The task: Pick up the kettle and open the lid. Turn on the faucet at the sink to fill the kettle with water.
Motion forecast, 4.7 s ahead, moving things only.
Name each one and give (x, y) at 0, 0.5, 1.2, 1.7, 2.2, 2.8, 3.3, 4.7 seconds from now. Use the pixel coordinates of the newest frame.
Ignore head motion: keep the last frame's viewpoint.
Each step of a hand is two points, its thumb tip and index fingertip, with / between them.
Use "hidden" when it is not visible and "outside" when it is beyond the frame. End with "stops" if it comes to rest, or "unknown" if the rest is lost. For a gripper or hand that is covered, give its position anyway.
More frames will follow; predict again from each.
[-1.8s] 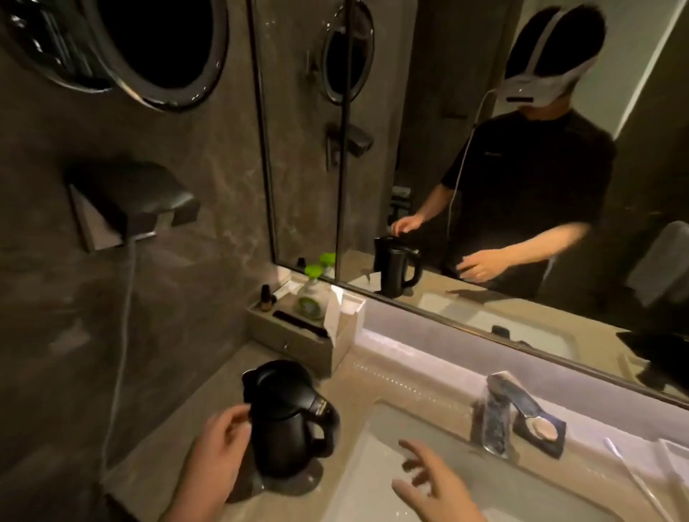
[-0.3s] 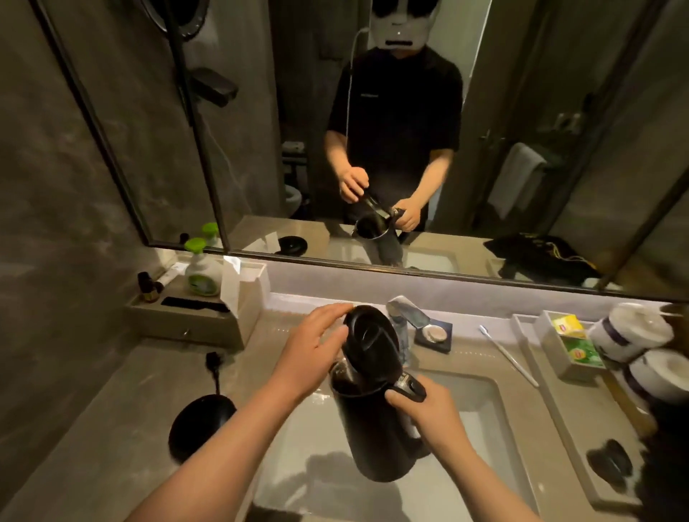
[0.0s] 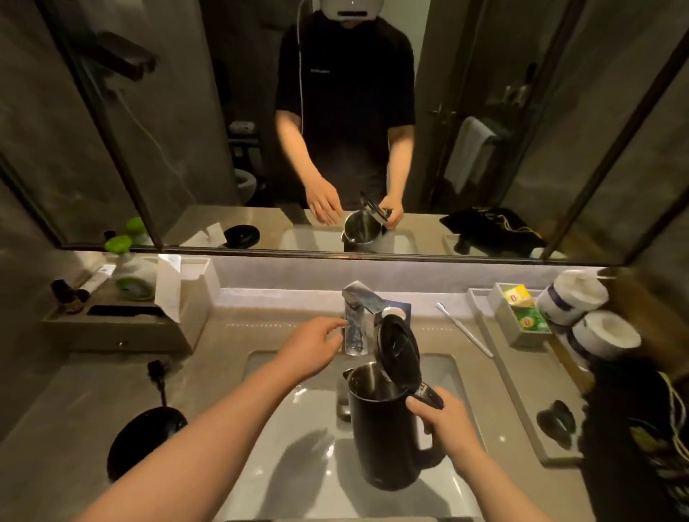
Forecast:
black electric kettle: (385, 422) (374, 396) (369, 388) stops
left hand: (340, 334)/(346, 320) (371, 317)/(375, 299) (372, 300)/(369, 300) (362, 308)/(369, 298) (360, 313)/(368, 289) (357, 314)/(365, 287) stops
right hand: (407, 404)/(414, 410) (396, 385)/(401, 392) (394, 375)/(395, 380) (390, 375)/(393, 380) (390, 375)/(392, 378) (388, 377)/(391, 379) stops

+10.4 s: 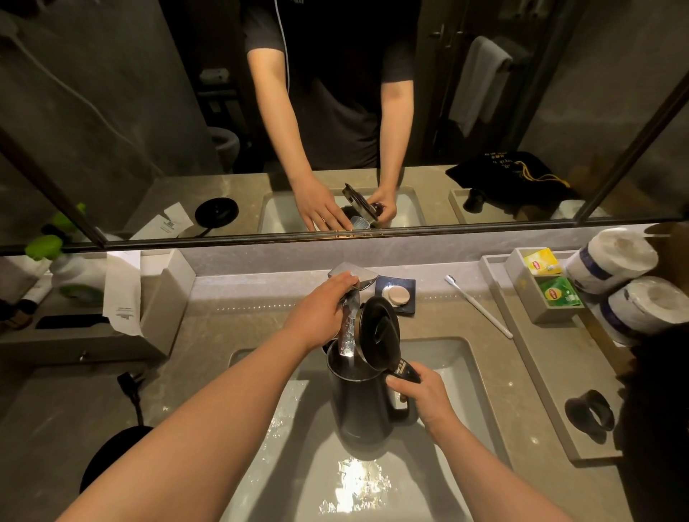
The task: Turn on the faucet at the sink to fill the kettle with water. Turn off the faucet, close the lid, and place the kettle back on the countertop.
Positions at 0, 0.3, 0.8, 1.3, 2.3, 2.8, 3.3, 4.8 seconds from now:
black electric kettle: (362, 391) (362, 390) (364, 391) (363, 392) (363, 393) (380, 406) (443, 434) (77, 465)
left hand: (340, 304)/(356, 272) (341, 304)/(356, 274) (341, 303)/(357, 274) (340, 301)/(356, 276) (333, 309)/(359, 281) (379, 307)/(379, 283) (405, 367)/(414, 343) outside
right hand: (387, 380)/(391, 380) (387, 381)/(391, 379) (388, 381)/(394, 381) (388, 381)/(393, 380) (388, 383)/(394, 382) (407, 400)/(412, 396) (476, 431)/(483, 429) (142, 429)/(137, 410)

